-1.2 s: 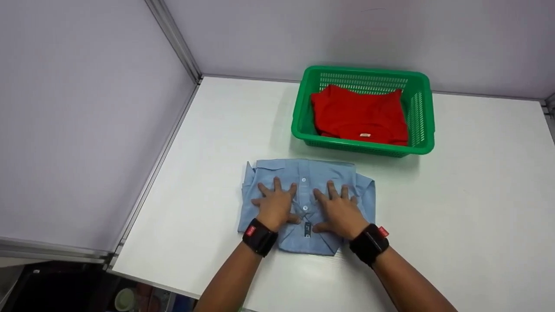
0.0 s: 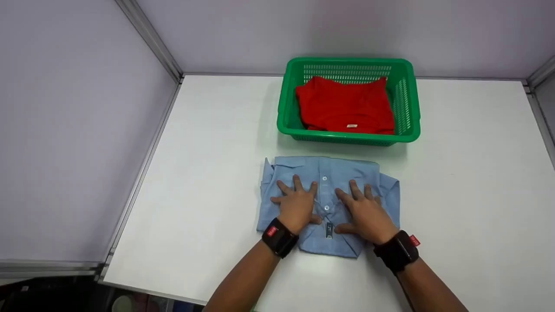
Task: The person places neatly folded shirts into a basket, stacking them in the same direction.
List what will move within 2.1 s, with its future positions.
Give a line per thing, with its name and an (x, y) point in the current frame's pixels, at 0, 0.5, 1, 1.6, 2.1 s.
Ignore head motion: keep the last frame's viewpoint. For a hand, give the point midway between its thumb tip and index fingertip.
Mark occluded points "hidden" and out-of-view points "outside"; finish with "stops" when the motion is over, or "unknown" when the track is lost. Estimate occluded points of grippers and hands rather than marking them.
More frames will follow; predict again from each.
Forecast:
left hand: (319, 200) (329, 201) (294, 179) (285, 182) (293, 185)
right hand: (335, 208) (345, 209) (389, 191) (391, 195) (375, 195)

